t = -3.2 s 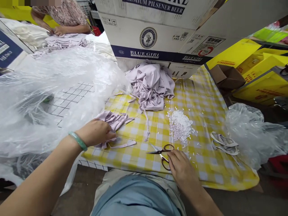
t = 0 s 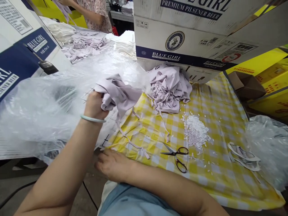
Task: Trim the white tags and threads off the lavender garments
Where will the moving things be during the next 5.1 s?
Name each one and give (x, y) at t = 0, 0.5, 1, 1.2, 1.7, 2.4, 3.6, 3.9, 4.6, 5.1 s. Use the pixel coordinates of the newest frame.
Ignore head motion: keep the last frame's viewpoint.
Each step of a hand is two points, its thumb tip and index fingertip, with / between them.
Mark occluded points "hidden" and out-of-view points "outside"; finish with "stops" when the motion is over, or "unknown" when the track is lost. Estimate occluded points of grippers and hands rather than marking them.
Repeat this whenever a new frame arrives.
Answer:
lavender garment with straps: (118, 97) (120, 100) (125, 108) (126, 111) (123, 109) stops
lavender garment with straps: (118, 88) (119, 91) (121, 100) (122, 103) (120, 105) stops
left hand: (109, 89)/(106, 92) (112, 89)/(117, 93) unknown
right hand: (101, 167)/(102, 167) (103, 161)/(105, 161) (143, 120)/(141, 122) (139, 117)/(137, 118) (143, 116)/(139, 116) (142, 117)/(139, 118) (141, 119)/(139, 120) (141, 118)/(140, 118) (142, 119)/(139, 120) (144, 124)/(140, 119)

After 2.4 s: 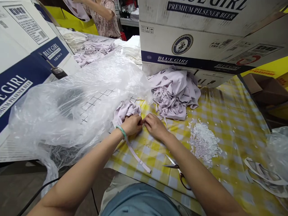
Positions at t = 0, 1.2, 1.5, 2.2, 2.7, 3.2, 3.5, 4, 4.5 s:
lavender garment with straps: (127, 113) (128, 112) (128, 112) (127, 112) (127, 113) (127, 112) (130, 114) (126, 122) (143, 124)
left hand: (141, 125)/(141, 125) (140, 126)/(140, 126) (141, 126)/(141, 126) (141, 121)/(140, 123) (141, 122)/(141, 124) (142, 122)/(142, 124) (119, 119)/(120, 118) (127, 128)/(124, 116) (130, 125)/(136, 119)
right hand: (145, 123)/(143, 123) (145, 125)/(143, 126) (145, 124)/(143, 124) (145, 124)/(143, 126) (148, 130)/(143, 125) (146, 132)/(142, 126) (143, 125)/(141, 118) (131, 112)/(125, 113) (147, 104)/(138, 105)

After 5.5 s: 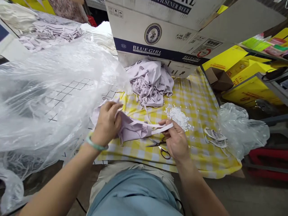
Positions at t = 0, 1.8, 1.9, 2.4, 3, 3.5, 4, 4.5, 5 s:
metal scissors with brown handles: (160, 146) (160, 144) (160, 144) (186, 138) (180, 132) (160, 129) (163, 127) (175, 146) (174, 147)
lavender garment with straps: (132, 129) (136, 129) (139, 130) (142, 128) (147, 126) (144, 131) (143, 128) (149, 129) (152, 129)
left hand: (128, 116)/(130, 117) (124, 105)/(126, 107) (127, 109)/(131, 110) (167, 131)/(169, 140) (170, 127)/(173, 136) (145, 129)/(144, 138) (155, 122)/(158, 131) (171, 134)/(172, 143) (170, 135)/(173, 145)
right hand: (168, 121)/(161, 124) (167, 143)/(164, 144) (166, 142)/(165, 144) (184, 141)/(179, 135) (176, 138)/(176, 130) (147, 136)/(153, 130) (150, 132)/(151, 132) (167, 151)/(178, 152) (165, 154)/(176, 155)

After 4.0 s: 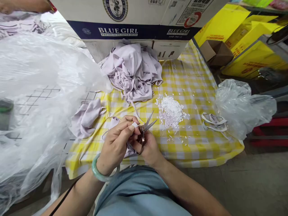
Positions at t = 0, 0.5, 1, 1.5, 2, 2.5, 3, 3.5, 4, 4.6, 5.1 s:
metal scissors with brown handles: (144, 130) (165, 145) (164, 146) (164, 146) (169, 148) (181, 143) (163, 138) (136, 130) (139, 123) (158, 144) (159, 145)
lavender garment with straps: (121, 135) (127, 134) (131, 134) (132, 133) (135, 135) (131, 135) (135, 142) (124, 147) (127, 151) (129, 135) (133, 134)
left hand: (134, 125)/(139, 136) (159, 133)/(161, 143) (158, 135)/(162, 146) (160, 138)/(163, 147) (168, 138)/(169, 148) (171, 140)/(173, 149) (124, 126)/(126, 127) (120, 130)/(120, 137) (125, 140)/(129, 146) (151, 133)/(155, 142) (155, 135)/(157, 146)
right hand: (129, 139)/(135, 134) (157, 153)/(170, 151) (155, 157)/(169, 153) (157, 154)/(169, 154) (162, 149)/(175, 156) (170, 148)/(173, 143) (151, 139)/(156, 135) (127, 139)/(127, 129) (125, 131)/(129, 132) (148, 152)/(161, 150) (148, 154)/(163, 153)

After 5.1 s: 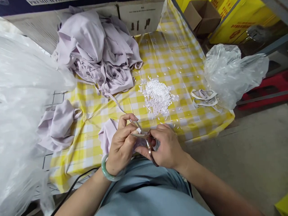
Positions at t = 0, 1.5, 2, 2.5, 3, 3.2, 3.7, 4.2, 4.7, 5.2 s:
metal scissors with brown handles: (147, 137) (164, 135) (157, 148) (133, 122) (108, 96) (119, 109) (102, 122) (108, 114) (123, 123) (108, 127)
lavender garment with straps: (109, 136) (122, 134) (83, 155) (77, 83) (112, 96) stops
lavender garment with straps: (57, 126) (57, 126) (57, 126) (57, 126) (57, 126) (107, 142) (106, 147) (76, 157) (102, 152) (72, 165)
left hand: (136, 130)/(141, 142) (155, 128)/(157, 137) unknown
right hand: (134, 151)/(151, 146) (152, 143)/(165, 142) (147, 152)/(150, 146) unknown

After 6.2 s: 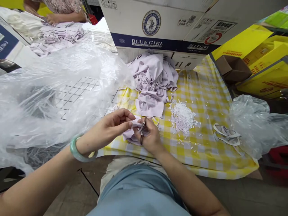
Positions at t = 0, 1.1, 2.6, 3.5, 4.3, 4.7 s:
metal scissors with brown handles: (143, 128) (160, 128) (174, 148) (179, 152) (180, 144) (149, 138)
lavender garment with straps: (134, 132) (134, 127) (152, 128) (156, 129) (147, 134) (139, 131)
left hand: (133, 123)/(135, 122) (147, 133)/(151, 138) (172, 138)/(172, 146) (183, 142)/(182, 150) (126, 123)/(131, 122) (122, 122)/(120, 125)
right hand: (134, 130)/(138, 124) (148, 130)/(150, 128) (164, 153)/(175, 156) (173, 152)/(181, 163) (168, 142)/(172, 143) (136, 141)/(142, 127)

